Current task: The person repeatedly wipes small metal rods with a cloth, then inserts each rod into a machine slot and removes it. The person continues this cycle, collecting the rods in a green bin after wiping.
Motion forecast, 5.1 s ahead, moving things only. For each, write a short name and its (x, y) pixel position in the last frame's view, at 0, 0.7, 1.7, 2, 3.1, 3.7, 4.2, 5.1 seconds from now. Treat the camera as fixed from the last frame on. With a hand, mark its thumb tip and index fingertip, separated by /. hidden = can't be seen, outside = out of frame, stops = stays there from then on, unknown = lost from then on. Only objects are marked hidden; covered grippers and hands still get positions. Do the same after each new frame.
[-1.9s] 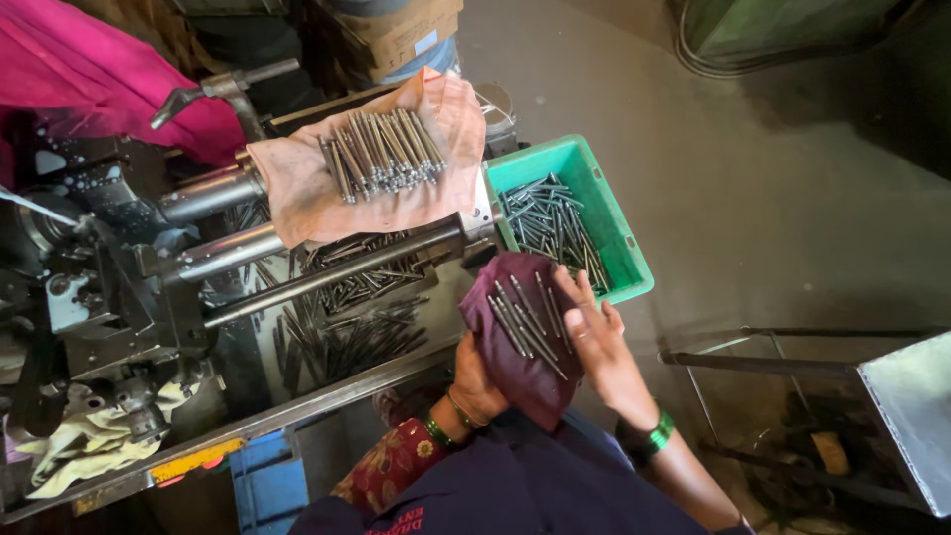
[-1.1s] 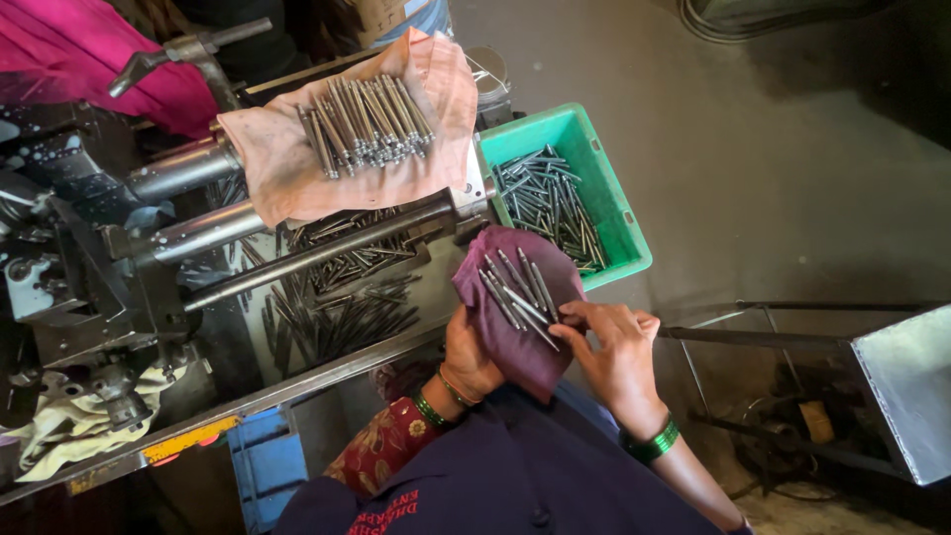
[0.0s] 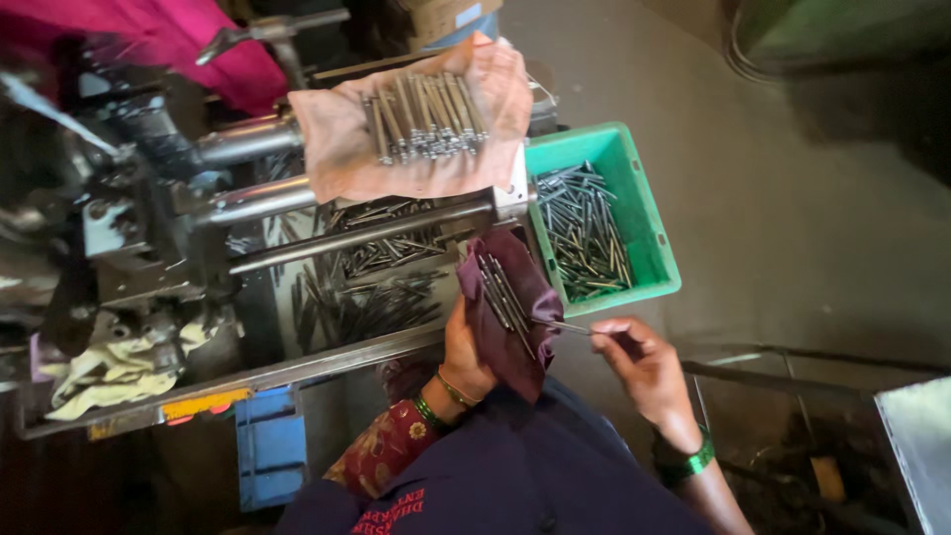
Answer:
maroon wiping cloth: (510, 312) (474, 314) (359, 256) (319, 258) (236, 269) (264, 286) (243, 283) (276, 282)
small bunch of metal rods: (502, 297) (472, 302) hidden hidden (217, 267) (222, 286) (226, 299) hidden
small metal rod: hidden hidden (473, 150) (436, 100) (392, 108) stops
small metal rod: hidden hidden hidden hidden hidden (206, 207) (263, 83) hidden
left hand: (467, 285)/(507, 274) (437, 274)/(495, 275) (351, 236)/(368, 219) (302, 244)/(321, 224) (161, 245)/(233, 222) (238, 258)/(264, 239) (178, 263)/(240, 246) (235, 254)/(274, 251)
right hand: (598, 341)/(598, 330) (485, 267)/(483, 254) (361, 91)/(358, 95) (292, 22)/(304, 16) (182, 209)/(166, 195) (209, 223)/(189, 216) (248, 27)/(251, 16) (230, 241)/(205, 232)

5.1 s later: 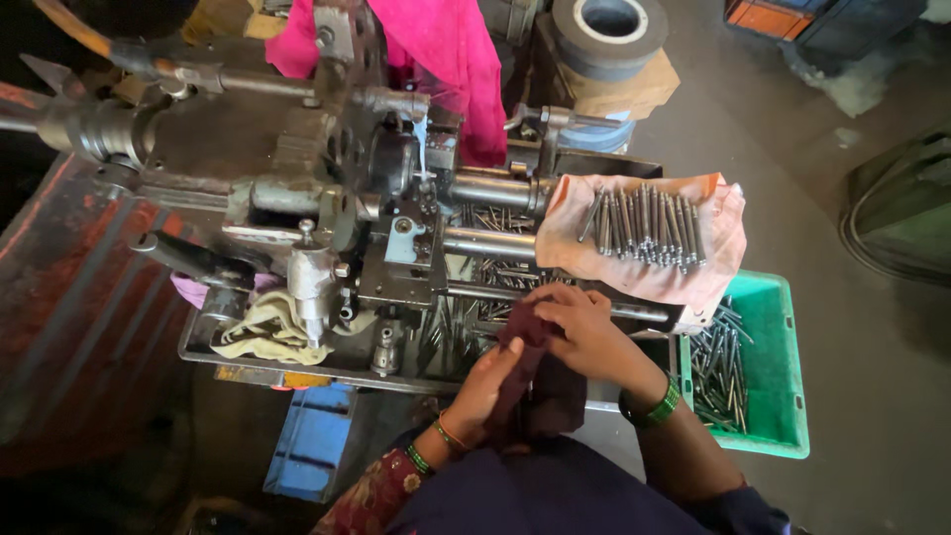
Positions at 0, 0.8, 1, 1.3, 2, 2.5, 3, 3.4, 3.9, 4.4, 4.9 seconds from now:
maroon wiping cloth: (538, 374) (475, 377) (451, 380) (404, 395) (358, 364) (352, 356) (329, 342) (327, 347) (382, 351) (460, 353) (500, 330)
small metal rod: hidden (499, 227) (438, 177) (406, 165) (410, 144) (413, 151) (385, 152) (359, 147) hidden hidden hidden
left hand: (516, 338)/(538, 344) (468, 350)/(480, 341) (443, 357)/(455, 348) (380, 361)/(393, 350) (344, 344)/(359, 329) (334, 338)/(354, 325) (327, 323)/(332, 296) (333, 324)/(339, 295) (370, 316)/(385, 305) (447, 322)/(473, 318) (476, 302)/(503, 305)
right hand: (546, 341)/(529, 325) (494, 227)/(483, 211) (442, 185)/(443, 180) (413, 163)/(425, 165) (427, 154)/(425, 152) (447, 147)/(439, 140) (404, 162)/(401, 146) (385, 157)/(372, 136) (451, 250)/(440, 231) (479, 348)/(475, 316) (543, 373)/(519, 351)

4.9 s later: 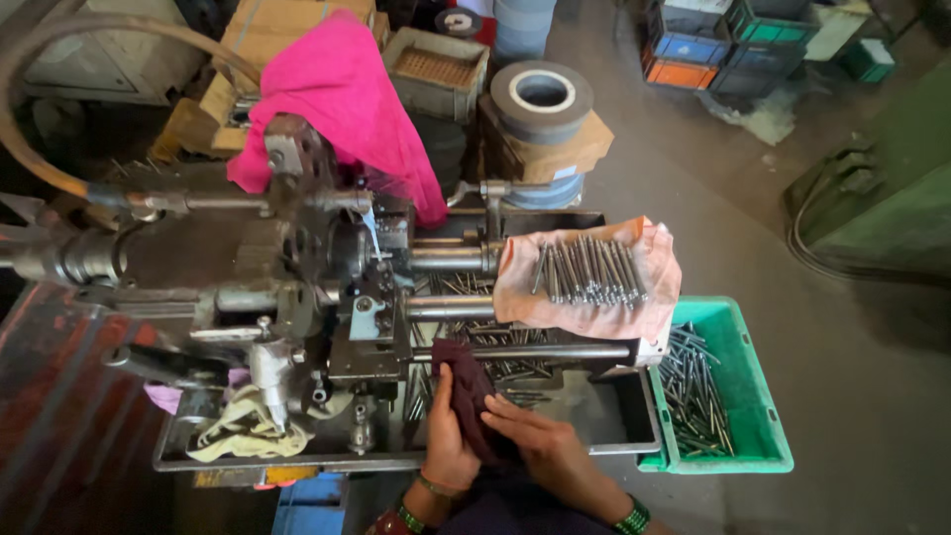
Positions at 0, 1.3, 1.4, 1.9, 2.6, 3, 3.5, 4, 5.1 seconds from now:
maroon wiping cloth: (471, 395) (490, 383) (485, 386) (476, 391) (500, 407) (480, 406) (446, 380) (432, 372) (498, 391)
small bunch of metal rods: hidden (469, 379) (469, 381) (475, 391) (484, 405) (465, 409) (436, 392) hidden (481, 383)
small metal rod: hidden (503, 399) (501, 410) (520, 435) (601, 263) (572, 242) hidden hidden hidden
left hand: (443, 371)/(470, 370) (438, 384)/(468, 358) (439, 385)/(468, 357) (434, 379)/(464, 358) (448, 386)/(479, 371) (434, 393)/(464, 378) (408, 366)/(445, 353) (399, 352)/(434, 342) (444, 372)/(488, 363)
right hand: (517, 434)/(489, 414) (519, 432)/(527, 419) (518, 434)/(526, 423) (526, 443)/(536, 436) (596, 273)/(598, 259) (562, 239)/(556, 237) (518, 260)/(508, 234) (501, 261)/(494, 242) (742, 410)/(754, 374)

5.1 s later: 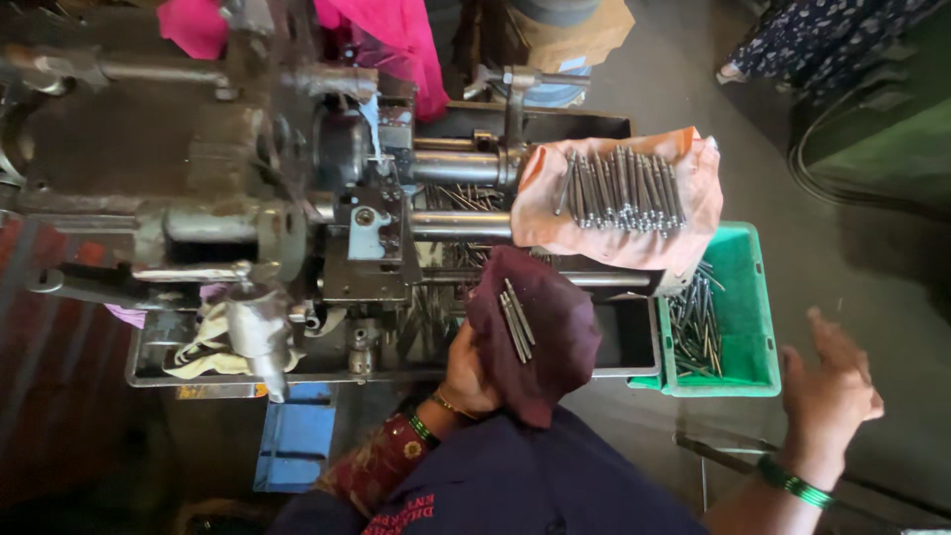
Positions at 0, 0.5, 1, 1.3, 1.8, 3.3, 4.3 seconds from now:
maroon wiping cloth: (535, 331) (595, 383) (594, 396) (595, 394) (589, 383) (545, 363) (545, 331)
small bunch of metal rods: (516, 321) (587, 370) hidden hidden hidden hidden (537, 329)
small metal rod: hidden hidden (617, 338) (637, 356) (633, 338) (715, 197) hidden
left hand: (474, 308)/(525, 300) (531, 333)/(598, 341) (584, 370)/(594, 357) (591, 371)/(598, 358) (582, 363)/(589, 355) (507, 334)/(538, 320) (488, 321)/(546, 297)
right hand: (790, 360)/(814, 326) (624, 350)/(620, 329) (625, 369)/(619, 358) (649, 350)/(646, 339) (638, 340)/(631, 339) (717, 182)/(729, 178) (576, 364)/(579, 349)

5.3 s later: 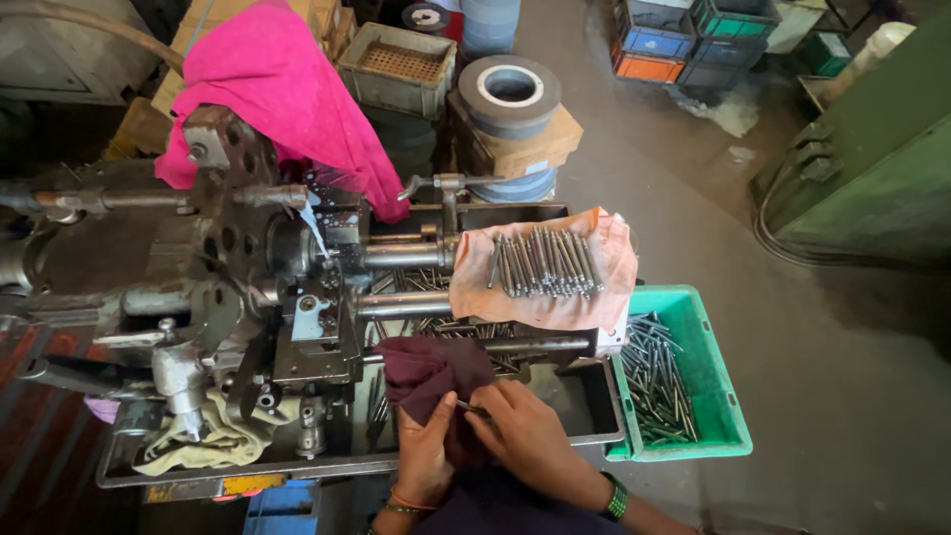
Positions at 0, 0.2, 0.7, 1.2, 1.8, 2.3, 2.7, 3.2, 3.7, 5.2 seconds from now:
maroon wiping cloth: (438, 383) (432, 383) (411, 409) (281, 466) (171, 427) (208, 434) (229, 461) (234, 473) (268, 452) (532, 373)
small metal rod: (467, 407) (461, 403) (469, 329) (314, 234) (264, 227) (308, 228) (314, 234) (306, 237) (277, 233) hidden
left hand: (448, 397)/(437, 376) (443, 397)/(433, 379) (405, 414)/(391, 390) (272, 458)/(259, 444) (198, 435)/(192, 423) (216, 434)/(211, 422) (222, 463)/(218, 449) (233, 466)/(228, 447) (279, 451)/(282, 426) (496, 387)/(529, 351)
right hand: (472, 420)/(480, 402) (474, 417)/(474, 399) (471, 354)/(463, 323) (323, 232)/(338, 238) (267, 227)/(282, 227) (337, 226)/(337, 228) (347, 226)/(339, 221) (331, 239)/(323, 230) (304, 234)/(290, 222) (544, 418)/(554, 399)

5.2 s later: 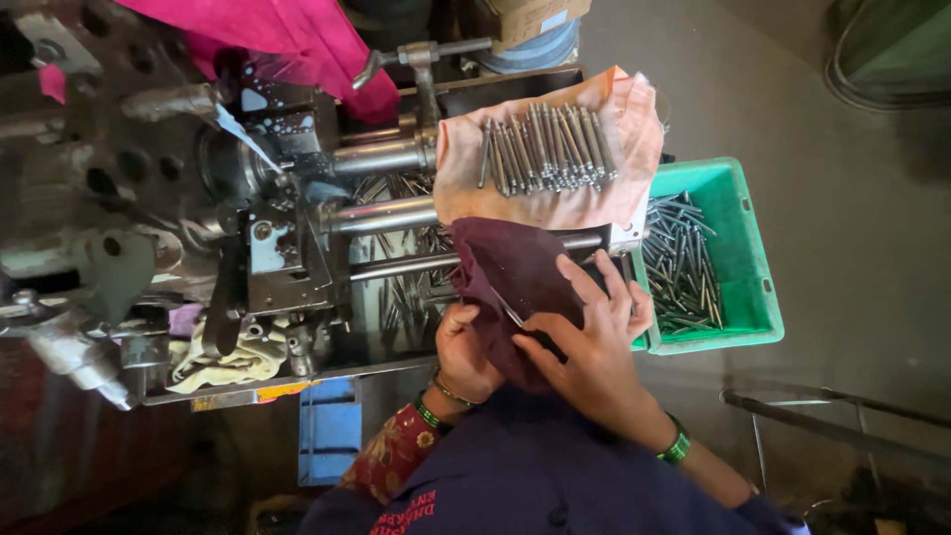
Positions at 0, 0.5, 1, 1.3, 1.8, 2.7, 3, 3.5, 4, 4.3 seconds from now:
maroon wiping cloth: (513, 290) (549, 273) (561, 264) (673, 306) (793, 371) (867, 431) (838, 410) (852, 404) (853, 388) (844, 389)
small metal rod: (507, 308) (571, 319) (617, 315) (789, 331) (885, 408) (928, 477) outside (894, 412) (908, 434) (879, 403)
left hand: (472, 308)/(510, 264) (549, 301)/(555, 268) (565, 284)/(565, 263) (614, 259)/(672, 258) (799, 312)/(811, 322) (885, 405)/(891, 409) (858, 390)/(856, 401) (862, 374)/(871, 397) (860, 358)/(872, 354) (840, 359)/(852, 353)
right hand: (523, 340)/(532, 322) (574, 326)/(586, 314) (630, 336)/(648, 328) (862, 354)/(868, 344) (877, 403)/(883, 384) (943, 477)/(945, 470) outside (894, 424)/(895, 410) (922, 436)/(930, 427) (885, 417)/(883, 406)

